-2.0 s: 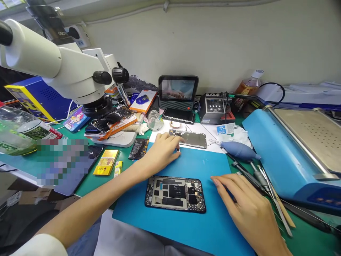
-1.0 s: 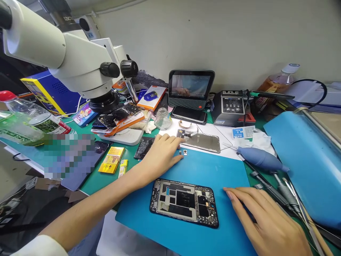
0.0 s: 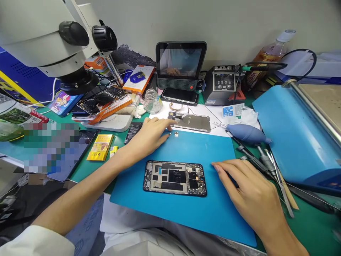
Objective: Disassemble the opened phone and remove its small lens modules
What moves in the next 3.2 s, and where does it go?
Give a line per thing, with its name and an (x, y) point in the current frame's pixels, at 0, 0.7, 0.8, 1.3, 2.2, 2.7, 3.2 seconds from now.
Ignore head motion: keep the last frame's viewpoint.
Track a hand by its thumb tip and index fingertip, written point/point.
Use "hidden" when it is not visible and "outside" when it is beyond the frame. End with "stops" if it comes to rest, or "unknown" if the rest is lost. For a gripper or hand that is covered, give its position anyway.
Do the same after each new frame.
left hand: (167, 134)/(175, 125) (173, 139)/(175, 128) (173, 138)/(175, 126) (174, 137)/(174, 125) (178, 137)/(178, 125) (176, 135)/(176, 122) (160, 146)/(160, 145)
right hand: (218, 169)/(215, 167) (180, 133)/(175, 121) (175, 134)/(172, 121) (174, 135)/(173, 122) (176, 135)/(175, 122) (182, 135)/(180, 120) (235, 179)/(225, 170)

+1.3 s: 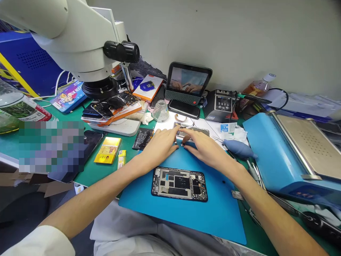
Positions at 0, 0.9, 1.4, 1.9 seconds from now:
left hand: (179, 146)/(180, 135) (183, 147)/(183, 136) (181, 145)/(182, 133) (174, 155)/(172, 154)
right hand: (180, 145)/(179, 133) (182, 145)/(181, 133) (188, 146)/(187, 132) (232, 187)/(223, 180)

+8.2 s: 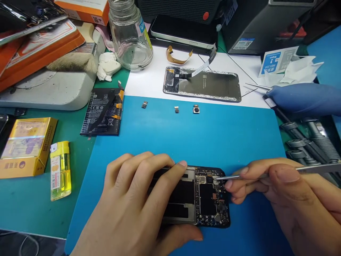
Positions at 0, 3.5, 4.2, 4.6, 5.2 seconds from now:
opened phone chassis: (181, 196) (173, 201) (176, 204) (176, 200) (181, 202)
metal tweezers: (282, 172) outside (313, 180) (300, 174) (289, 172)
left hand: (195, 219)/(181, 166) (149, 219)/(151, 178) (150, 217)/(148, 192) (148, 211)/(147, 182) (151, 235)/(143, 184)
right hand: (273, 171)/(247, 187) outside (296, 181)/(310, 143) (287, 174)/(296, 137) (280, 174)/(293, 133)

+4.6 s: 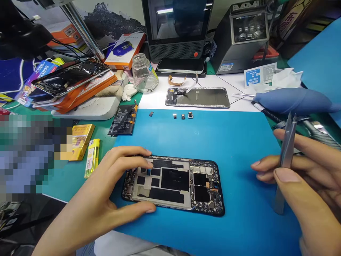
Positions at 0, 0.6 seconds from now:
metal tweezers: (285, 162) (272, 159)
left hand: (150, 193)/(149, 165) (151, 211)/(146, 166)
right hand: (269, 160)/(278, 131) (259, 158)/(273, 127)

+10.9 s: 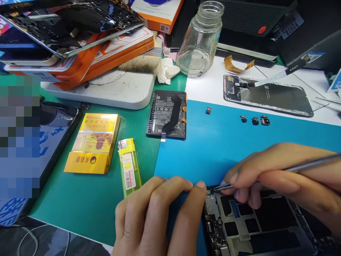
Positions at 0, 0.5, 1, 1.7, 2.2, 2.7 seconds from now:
opened phone chassis: hidden hidden (277, 230) (302, 251) outside outside
metal tweezers: hidden hidden (289, 139) (273, 140) (318, 147) hidden

